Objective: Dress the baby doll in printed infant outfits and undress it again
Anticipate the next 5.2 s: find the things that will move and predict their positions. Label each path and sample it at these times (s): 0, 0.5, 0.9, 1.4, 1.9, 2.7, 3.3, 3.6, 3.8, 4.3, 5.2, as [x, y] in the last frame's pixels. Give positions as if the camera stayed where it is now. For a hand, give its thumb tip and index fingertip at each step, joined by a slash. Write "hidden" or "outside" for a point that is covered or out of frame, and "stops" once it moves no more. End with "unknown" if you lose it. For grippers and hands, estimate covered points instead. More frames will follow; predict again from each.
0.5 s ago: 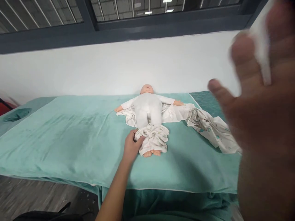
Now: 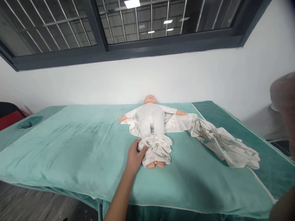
white baby pants with faint print: [156, 150] [156, 150] [152, 151] [156, 154] [156, 164] [154, 173] [147, 164] [138, 163] [139, 149] [128, 136] [118, 142]
left hand: [146, 146]/[144, 143] [147, 146]/[144, 143] [150, 156]/[145, 143] [153, 161]/[151, 148] [144, 168]/[149, 152] [140, 159]/[142, 143] [134, 127]/[116, 125] [132, 111]/[131, 107] [136, 134]/[135, 127] [123, 130]/[121, 124] [142, 123]/[142, 124]

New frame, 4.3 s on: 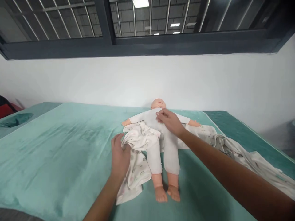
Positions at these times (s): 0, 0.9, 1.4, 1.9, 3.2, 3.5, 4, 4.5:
baby doll: [159, 127] [161, 128] [167, 132] [158, 137] [101, 123] [102, 121] stops
white baby pants with faint print: [136, 153] [122, 161] [122, 161] [122, 161] [122, 161] [122, 161] [147, 154] [205, 144]
white baby shirt with faint print: [201, 135] [201, 135] [201, 135] [201, 135] [201, 135] [201, 135] [181, 140] [205, 150]
left hand: [128, 143]/[126, 134] [154, 136]/[151, 135] [167, 137]/[166, 135] [150, 146]/[152, 137] [93, 125]/[93, 126] [112, 133]/[113, 129] [153, 136]/[157, 132] [201, 116]/[198, 104]
right hand: [157, 113]/[158, 118] [161, 107]/[166, 106] unknown

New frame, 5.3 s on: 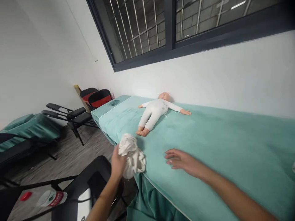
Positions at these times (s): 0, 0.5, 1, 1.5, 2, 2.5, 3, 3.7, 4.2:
teal-print baby shirt: outside outside outside outside outside [242, 131] [243, 131] [266, 144] [256, 140]
teal-print baby pants: outside outside outside outside outside outside [292, 158] outside [293, 132]
right hand: [170, 160]/[166, 156] [200, 158]/[193, 159] [235, 165]/[226, 161] outside outside [234, 133]/[238, 124] [274, 130]/[278, 127] outside/[293, 117] outside

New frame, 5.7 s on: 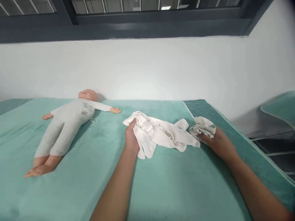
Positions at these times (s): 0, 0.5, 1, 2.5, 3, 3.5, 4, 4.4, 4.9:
teal-print baby shirt: [159, 133] [157, 134] [156, 135] [147, 149] [169, 159] [173, 165] [146, 193] [146, 165] [148, 163]
teal-print baby pants: hidden [211, 134] hidden [221, 147] stops
left hand: [137, 119]/[141, 115] [134, 121]/[137, 117] [135, 121]/[136, 116] [130, 132]/[132, 128] [156, 152]/[155, 154] [148, 140]/[153, 139] [92, 158]/[101, 151] [107, 136]/[112, 135] [136, 145]/[133, 137]

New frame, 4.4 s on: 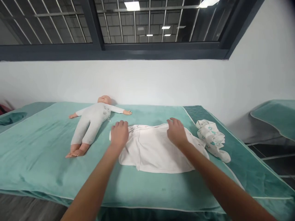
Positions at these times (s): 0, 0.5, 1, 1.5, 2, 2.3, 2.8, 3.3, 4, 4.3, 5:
teal-print baby shirt: [156, 149] [156, 150] [157, 140] [155, 134] [155, 134] [155, 134] [155, 133] [154, 133] [154, 133] [153, 133] [156, 133]
left hand: [127, 127]/[129, 127] [146, 136]/[143, 131] [149, 127]/[145, 120] [149, 121]/[144, 119] [149, 121]/[143, 119] [149, 123]/[143, 120] [149, 127]/[143, 123] [150, 132]/[144, 126] [141, 154]/[140, 143] [125, 142]/[121, 139] [123, 138]/[122, 139]
right hand: [171, 129]/[167, 123] [160, 133]/[165, 127] [158, 125]/[164, 118] [158, 121]/[164, 117] [158, 122]/[163, 118] [157, 125]/[162, 120] [157, 129]/[162, 123] [157, 135]/[161, 128] [159, 155]/[163, 142] [149, 143]/[151, 134] [135, 131]/[135, 127]

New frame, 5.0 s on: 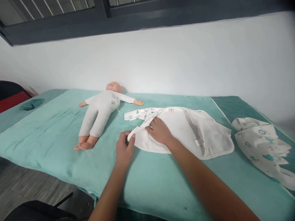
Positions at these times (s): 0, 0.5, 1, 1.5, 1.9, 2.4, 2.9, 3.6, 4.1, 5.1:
left hand: [133, 135]/[132, 136] [137, 128]/[137, 126] [126, 114]/[125, 110] [142, 119]/[144, 117] [148, 129]/[148, 125] [161, 154]/[166, 144] [133, 137]/[133, 136] [147, 141]/[150, 139] [148, 140]/[151, 139] [165, 121]/[164, 114]
right hand: [147, 126]/[147, 120] [159, 116]/[160, 112] [159, 118]/[158, 114] [161, 117]/[160, 114] [166, 117]/[164, 115] [169, 117]/[166, 115] [158, 113]/[156, 108] [171, 122]/[167, 114] [194, 117]/[194, 112] [196, 114]/[196, 110]

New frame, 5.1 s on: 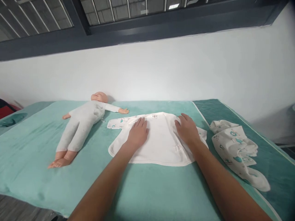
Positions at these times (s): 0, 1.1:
left hand: [147, 130]/[147, 123] [142, 120]/[143, 114]
right hand: [177, 121]/[177, 117] [152, 122]/[157, 115]

